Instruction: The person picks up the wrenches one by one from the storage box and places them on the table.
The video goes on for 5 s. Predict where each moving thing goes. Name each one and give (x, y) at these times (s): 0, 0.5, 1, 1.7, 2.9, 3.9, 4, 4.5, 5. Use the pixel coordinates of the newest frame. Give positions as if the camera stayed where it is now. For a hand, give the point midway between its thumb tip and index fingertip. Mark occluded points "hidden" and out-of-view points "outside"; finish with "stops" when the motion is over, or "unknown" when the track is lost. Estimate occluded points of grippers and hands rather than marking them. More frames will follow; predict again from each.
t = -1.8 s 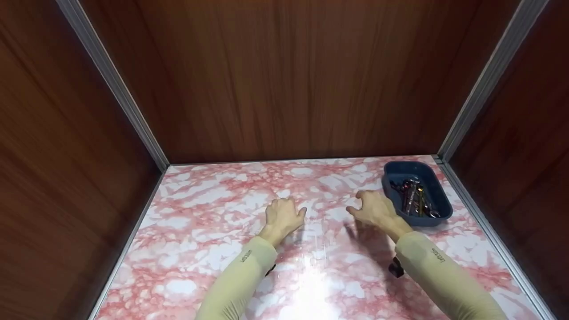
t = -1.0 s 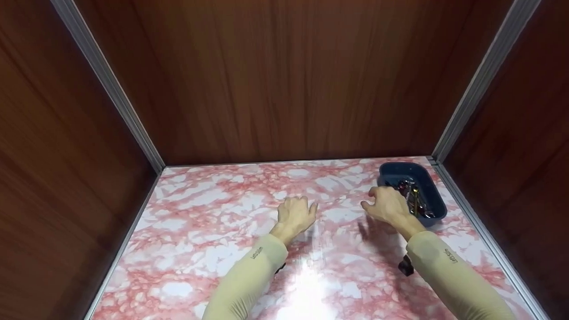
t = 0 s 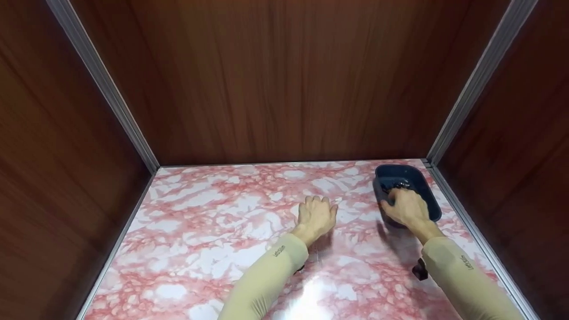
dark blue plastic storage box: (406, 194) (406, 194) (406, 194) (406, 194) (406, 194) (392, 197) (391, 197) (383, 195) (375, 196)
large silver combination wrench: (401, 199) (401, 199) (401, 199) (401, 199) (401, 199) (388, 200) (387, 201) (380, 201) (371, 201)
left hand: (335, 203) (345, 204) (352, 203) (362, 211) (360, 207) (368, 206) (368, 206) (364, 207) (356, 203)
right hand: (389, 198) (404, 201) (421, 201) (436, 201) (440, 204) (427, 207) (426, 208) (418, 208) (409, 208)

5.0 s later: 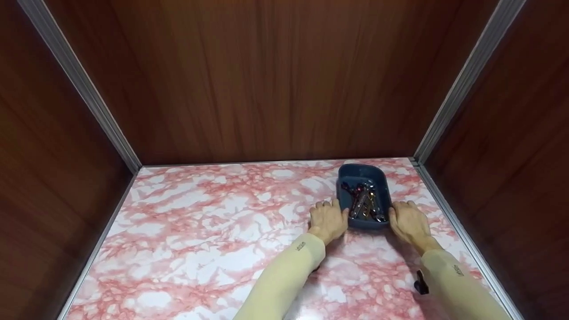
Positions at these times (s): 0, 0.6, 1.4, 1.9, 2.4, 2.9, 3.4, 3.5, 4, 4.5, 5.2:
dark blue plastic storage box: (364, 196) (352, 196) (338, 196) (326, 197) (314, 198) (304, 200) stops
large silver combination wrench: (360, 201) (348, 201) (334, 201) (325, 201) (313, 203) (304, 205) stops
left hand: (345, 203) (335, 204) (319, 204) (308, 206) (297, 207) (287, 208) (282, 206) stops
right hand: (397, 208) (385, 205) (370, 205) (358, 204) (347, 205) (337, 208) (333, 209) (333, 210) (331, 202) (315, 197) (305, 198)

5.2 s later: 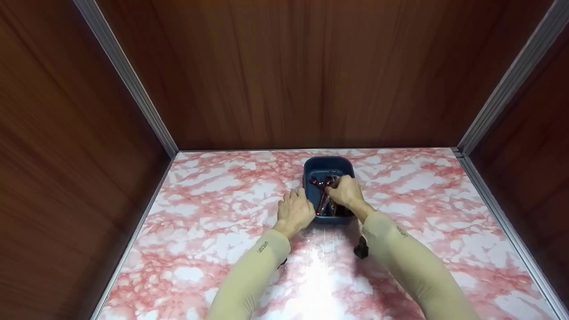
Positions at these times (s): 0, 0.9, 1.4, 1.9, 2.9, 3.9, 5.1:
large silver combination wrench: (328, 195) (329, 195) (329, 191) (327, 187) (334, 185) (357, 183) (378, 201)
right hand: (334, 187) (337, 188) (337, 187) (333, 184) (338, 176) (359, 174) (384, 189)

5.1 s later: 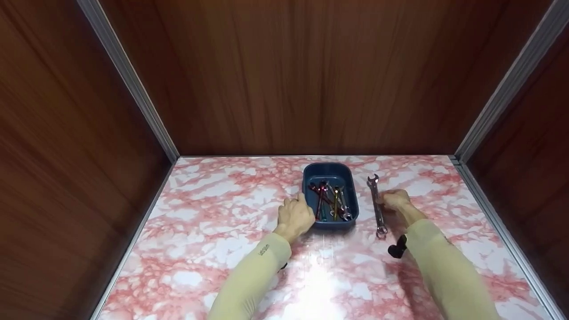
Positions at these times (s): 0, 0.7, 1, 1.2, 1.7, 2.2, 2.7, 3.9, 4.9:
right hand: (383, 195) (381, 199) (382, 199) (381, 199) (381, 199) (382, 199) (378, 189) (340, 184) (327, 193)

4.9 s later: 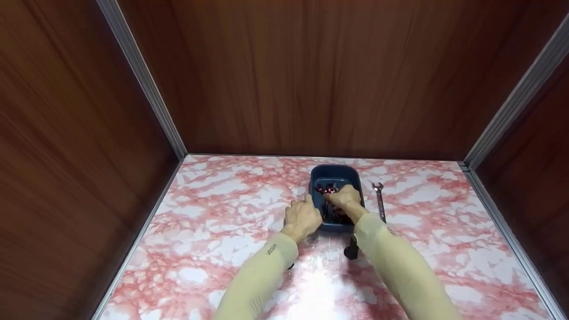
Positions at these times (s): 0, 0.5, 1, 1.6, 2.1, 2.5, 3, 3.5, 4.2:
red combination wrench: (326, 204) (326, 204) (327, 203) (327, 202) (327, 199) (330, 197) (336, 196) (343, 194) (357, 193)
right hand: (334, 195) (336, 195) (335, 197) (336, 198) (332, 194) (333, 189) (340, 186) (345, 186) (358, 183)

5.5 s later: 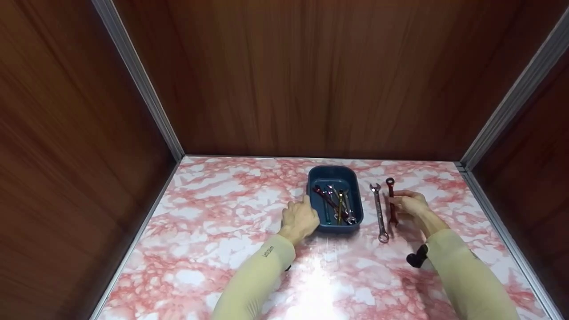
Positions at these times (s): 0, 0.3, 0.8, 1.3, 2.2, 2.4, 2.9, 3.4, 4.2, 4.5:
red combination wrench: (392, 203) (398, 210) (398, 214) stops
right hand: (390, 194) (398, 201) (400, 205) (398, 206) (400, 206) (400, 207) (401, 205) (399, 200) (381, 194) (375, 192)

